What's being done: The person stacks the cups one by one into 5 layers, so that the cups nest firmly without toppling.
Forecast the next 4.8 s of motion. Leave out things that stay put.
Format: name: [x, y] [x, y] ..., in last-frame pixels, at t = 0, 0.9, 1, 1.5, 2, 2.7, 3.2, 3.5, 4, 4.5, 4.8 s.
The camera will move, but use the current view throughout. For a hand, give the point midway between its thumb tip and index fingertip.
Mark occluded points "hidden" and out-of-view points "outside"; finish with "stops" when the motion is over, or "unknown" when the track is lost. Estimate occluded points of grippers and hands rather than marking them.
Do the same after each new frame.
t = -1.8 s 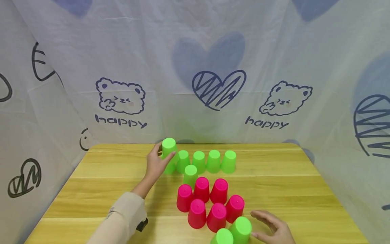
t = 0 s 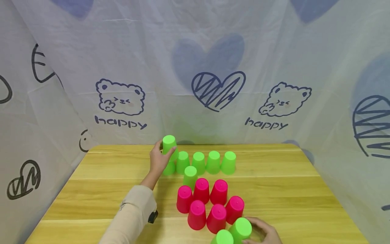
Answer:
green plastic cup: [241, 230] [245, 230] [248, 229] [255, 222] [260, 211] [257, 195] [250, 185] [246, 181] [239, 172] [234, 159] [231, 153]
left hand: [170, 143] [170, 144] [170, 145] [165, 153] [167, 163] [179, 169] [184, 170] [188, 170] stops
right hand: [237, 223] [243, 221] [246, 220] [254, 214] [259, 202] [255, 189] [249, 179] [246, 175] [239, 166] [234, 155] [231, 148]

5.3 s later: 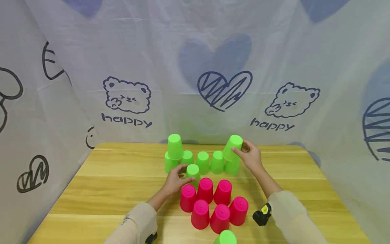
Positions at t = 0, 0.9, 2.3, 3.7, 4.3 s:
green plastic cup: [193, 175] [193, 174] [191, 160] [192, 148] [193, 147]
left hand: [192, 169] [192, 167] [190, 153] [191, 141] [192, 141]
right hand: [232, 143] [229, 140] [231, 143] [239, 171] [235, 195]

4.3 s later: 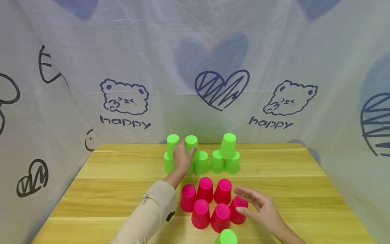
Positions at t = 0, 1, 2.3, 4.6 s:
green plastic cup: [227, 238] [227, 238] [227, 238] [235, 214]
left hand: [190, 141] [189, 141] [189, 141] [186, 182]
right hand: [234, 194] [234, 218] [225, 230] [237, 205]

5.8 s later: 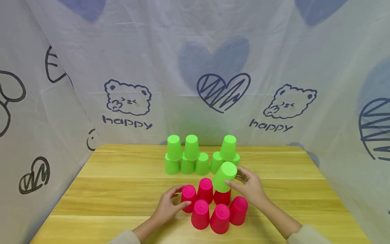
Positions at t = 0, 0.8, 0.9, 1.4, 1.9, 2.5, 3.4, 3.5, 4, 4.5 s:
green plastic cup: [224, 177] [218, 164] [217, 162] [216, 156] [214, 153] [213, 151] [211, 148] stops
pink plastic cup: [188, 199] [188, 199] [188, 199] [188, 198] [187, 198] [187, 198] [186, 194] [185, 193] [182, 177] [180, 168]
left hand: [188, 190] [189, 192] [189, 192] [189, 192] [187, 191] [187, 192] [185, 186] [184, 184] [180, 172] [178, 164]
right hand: [224, 171] [218, 158] [217, 157] [216, 152] [214, 149] [212, 146] [213, 144] [213, 145] [216, 145] [221, 148]

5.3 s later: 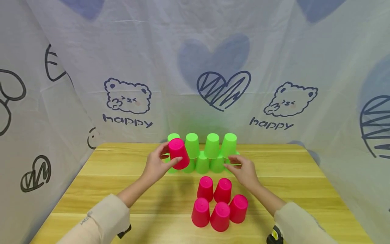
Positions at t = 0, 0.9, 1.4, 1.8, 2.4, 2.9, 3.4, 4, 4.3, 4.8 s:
pink plastic cup: [179, 154] [179, 139] [180, 134] [179, 130] stops
pink plastic cup: [238, 208] [238, 208] [238, 208] [238, 208] [237, 207] [238, 208] [239, 207] [242, 198] [243, 193] [241, 186]
left hand: [177, 149] [177, 135] [178, 130] [178, 126] [178, 124] [177, 124] [178, 124] [175, 127] [171, 132] [169, 141]
right hand: [223, 160] [231, 174] [233, 185] [236, 194] [236, 202] [236, 203] [237, 203] [242, 194] [243, 190] [241, 183]

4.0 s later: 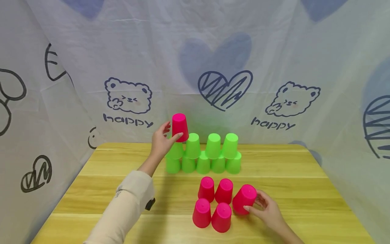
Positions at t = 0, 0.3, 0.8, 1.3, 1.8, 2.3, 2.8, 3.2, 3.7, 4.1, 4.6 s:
pink plastic cup: [244, 200] [246, 195] [244, 188] [241, 179] [235, 168] [227, 160] [222, 149] [216, 141] [210, 134] [207, 129] [206, 128]
left hand: [176, 127] [172, 132] [170, 142] [170, 157] [179, 171] [183, 186] [193, 197] [198, 201] [199, 204] stops
right hand: [243, 195] [244, 191] [243, 184] [240, 175] [234, 166] [227, 158] [221, 148] [216, 140] [209, 132] [207, 128] unknown

